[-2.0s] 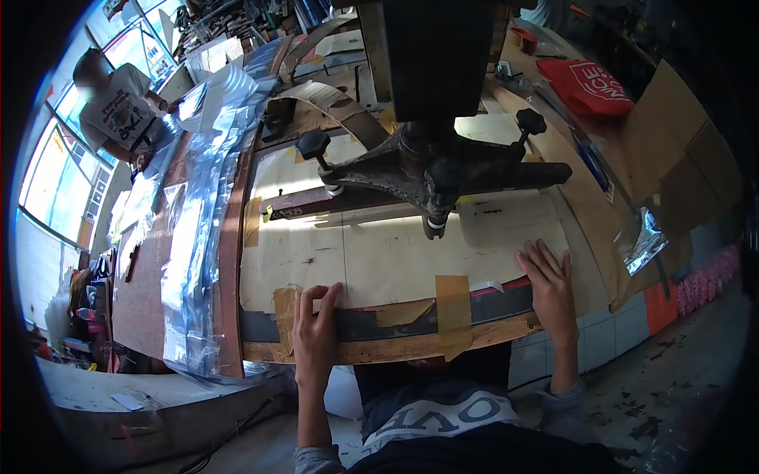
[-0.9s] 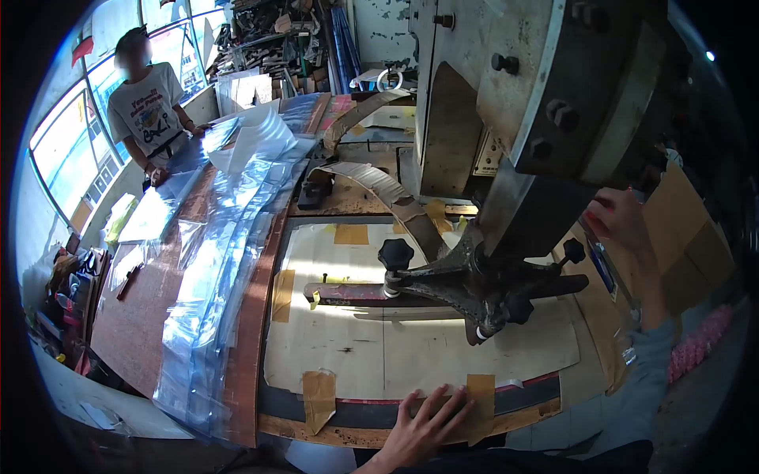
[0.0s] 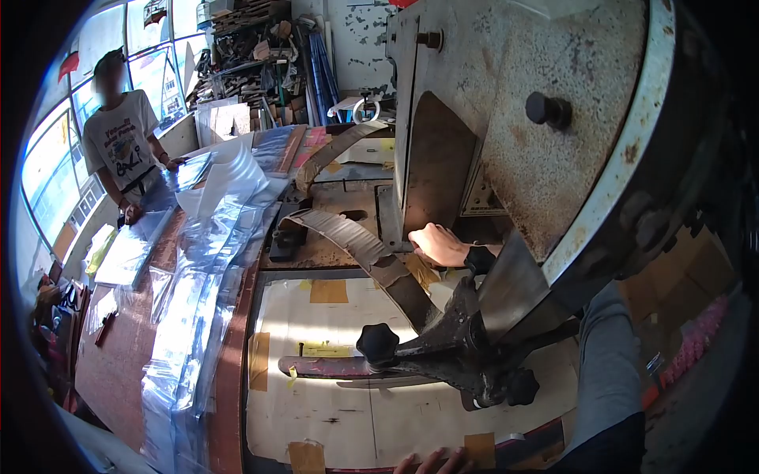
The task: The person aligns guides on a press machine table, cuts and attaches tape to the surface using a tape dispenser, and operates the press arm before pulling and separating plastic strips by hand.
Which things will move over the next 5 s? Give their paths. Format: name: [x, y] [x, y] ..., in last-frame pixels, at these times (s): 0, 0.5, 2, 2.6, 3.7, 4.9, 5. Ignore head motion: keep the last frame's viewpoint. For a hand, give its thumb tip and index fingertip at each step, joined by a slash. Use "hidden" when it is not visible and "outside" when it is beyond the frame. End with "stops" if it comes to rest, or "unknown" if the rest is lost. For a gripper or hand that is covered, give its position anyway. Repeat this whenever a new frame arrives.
left hand: outside/[461, 459] outside/[468, 454] outside/[476, 452] outside/[481, 454] outside/[473, 471] [541, 364]/[528, 356] [544, 349]/[530, 343]
right hand: [435, 247]/[420, 245] [438, 248]/[418, 246] [452, 250]/[420, 249] [451, 247]/[418, 247] [600, 303]/[584, 288] [574, 195]/[569, 190] [569, 188]/[565, 185]

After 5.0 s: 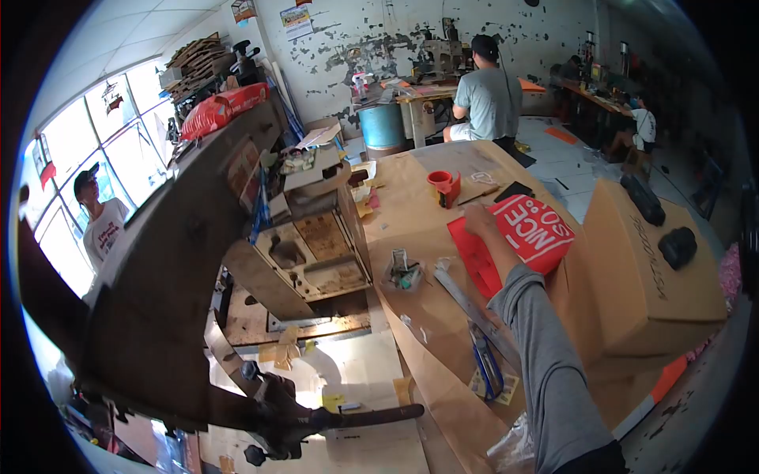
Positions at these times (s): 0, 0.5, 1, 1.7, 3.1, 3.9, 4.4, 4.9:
red tape dispenser: [445, 187] [439, 186] [435, 196] outside outside outside outside outside
left hand: [370, 427]/[363, 418] [340, 394]/[333, 389] [321, 440]/[322, 438] outside outside outside outside [255, 468]/[245, 466]
right hand: [468, 220]/[467, 215] [451, 201]/[445, 175] [435, 211]/[445, 193] outside outside outside outside outside

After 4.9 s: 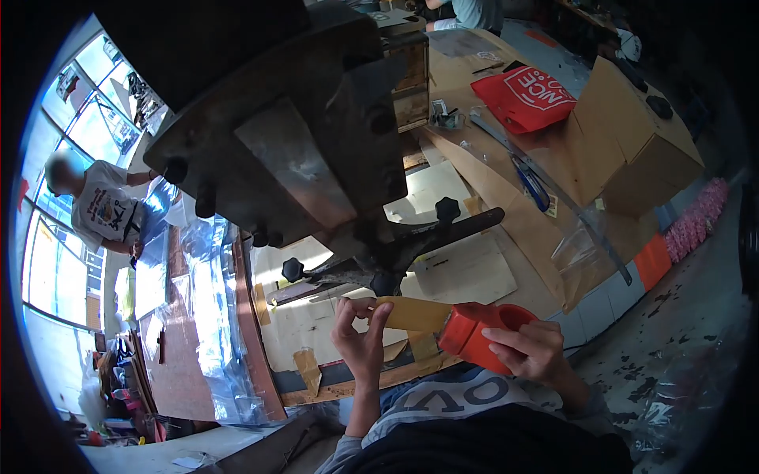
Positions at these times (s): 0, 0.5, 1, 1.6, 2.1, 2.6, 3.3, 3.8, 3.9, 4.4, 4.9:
red tape dispenser: [486, 335] [473, 340] [502, 317] [556, 190] [556, 190] [556, 190] [556, 190] [556, 190] [556, 190] [552, 183] [556, 177]
strip of brown tape: [414, 314] [402, 326] [396, 364] [479, 330] [522, 289] [516, 288] [511, 283] [512, 286] stops
left hand: [389, 303]/[375, 308] [381, 315]/[375, 312] [391, 353]/[376, 356] [465, 311]/[468, 300] [504, 283]/[506, 270] [501, 285]/[496, 263] [494, 285]/[500, 268] [492, 290]/[497, 271] [491, 295]/[494, 275] [402, 336]/[385, 307] [402, 335]/[385, 307]
right hand: [494, 346]/[488, 331] [486, 351]/[478, 338] [521, 304]/[518, 292] [510, 279]/[519, 245] [528, 282]/[532, 278] [528, 284]/[536, 274] [505, 304]/[522, 276] [504, 317]/[529, 290] [499, 310]/[525, 284] [539, 191]/[556, 180] [548, 184]/[571, 163]

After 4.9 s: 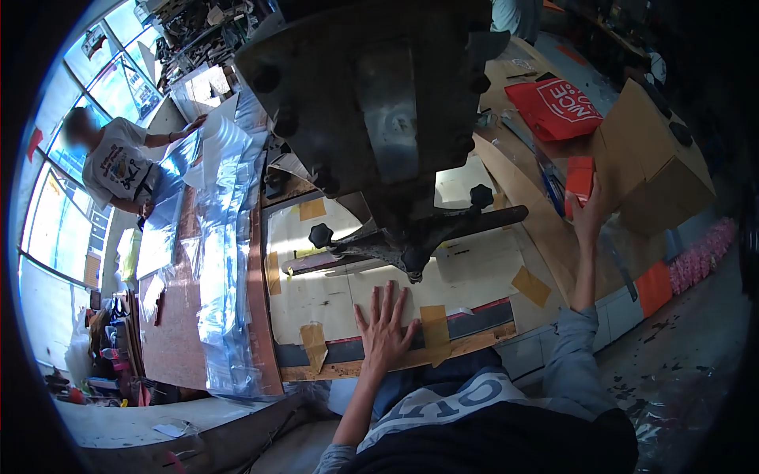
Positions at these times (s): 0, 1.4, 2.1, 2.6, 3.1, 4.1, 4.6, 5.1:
red tape dispenser: [579, 185] [462, 345] [484, 327] [530, 311] [535, 163] [517, 164] stops
strip of brown tape: hidden hidden [431, 309] [382, 375] [395, 337] [336, 334] [325, 351] [277, 387]
long metal ruler: [596, 223] [596, 223] [596, 223] [596, 223] [596, 223] [596, 214] [738, 178] [114, 280]
left hand: [417, 319]/[404, 288] [421, 326]/[418, 332] [415, 307]/[396, 312] [346, 379]/[331, 384] [379, 328]/[361, 331] [314, 333]/[305, 339] [303, 350]/[293, 358] [256, 398]/[256, 404]
right hand: [571, 191]/[595, 173] [476, 378]/[471, 363] [492, 337]/[492, 329] [533, 307]/[535, 304] [539, 173]/[543, 156] [639, 298]/[638, 310] [689, 266]/[685, 255] [259, 391]/[253, 350]

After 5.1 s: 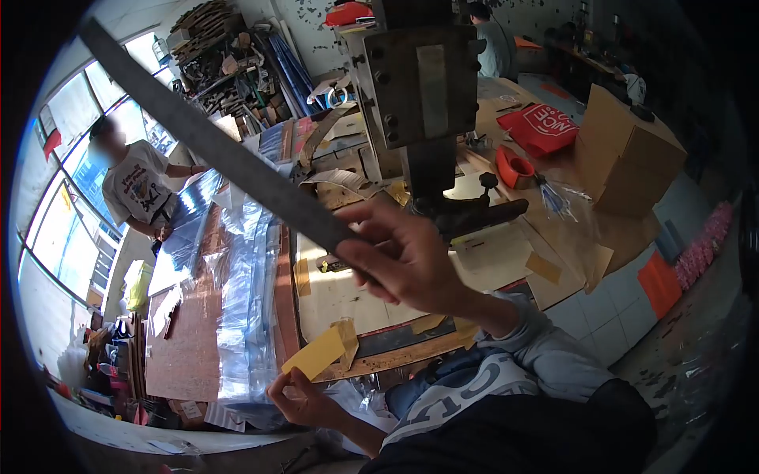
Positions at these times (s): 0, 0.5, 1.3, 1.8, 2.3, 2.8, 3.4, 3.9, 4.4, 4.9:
strip of brown tape: [314, 354] [295, 395] [322, 220] [334, 210] [336, 211] [335, 209] [329, 204] [337, 212] stops
long metal ruler: [219, 148] [231, 279] [150, 259] stops
left hand: [289, 368]/[288, 377] [276, 411]/[278, 417] [321, 219]/[314, 208] [335, 213]/[332, 197] [339, 221]/[334, 198] [337, 222]/[323, 191] [346, 218]/[336, 201] [350, 224]/[349, 202] [343, 214]/[331, 197] [339, 218]/[330, 204]
right hand: [340, 250]/[334, 227] [250, 312]/[247, 313] [371, 296]/[359, 294] [359, 304]/[349, 300] [354, 301]/[348, 294] [355, 299]/[348, 292] [356, 296]/[350, 291] [353, 285]/[346, 282] [364, 281]/[357, 279] [355, 290]/[347, 289]

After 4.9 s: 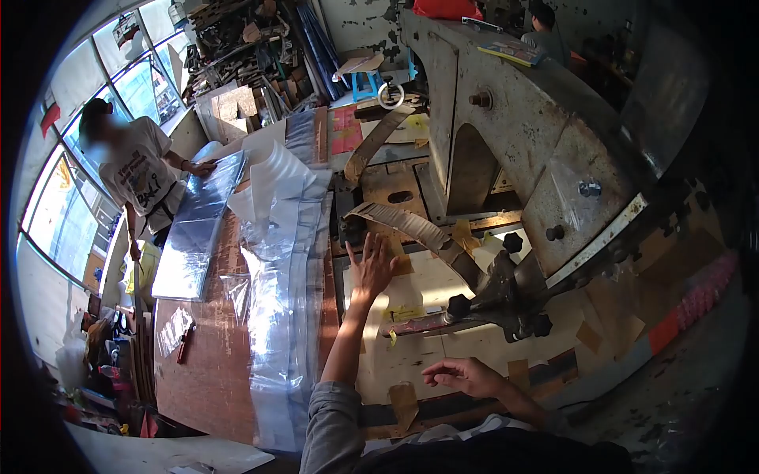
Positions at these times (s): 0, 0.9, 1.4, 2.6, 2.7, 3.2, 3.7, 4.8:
clear plastic strip: [617, 274] [617, 274] [617, 274] [617, 274] [617, 274] [617, 274] [615, 282] [560, 313]
left hand: [396, 259]/[385, 240] [360, 309]/[368, 297] [496, 434]/[495, 430] [476, 404]/[472, 397] [477, 404]/[473, 397] [481, 421]/[480, 414] [496, 440]/[499, 432] [517, 420]/[524, 399]
right hand: [436, 379]/[424, 372] [472, 436]/[456, 428] [520, 398]/[520, 392] [524, 393]/[523, 386] [525, 391]/[524, 384] [572, 372]/[580, 361] [620, 298]/[626, 281] [594, 327]/[594, 323]

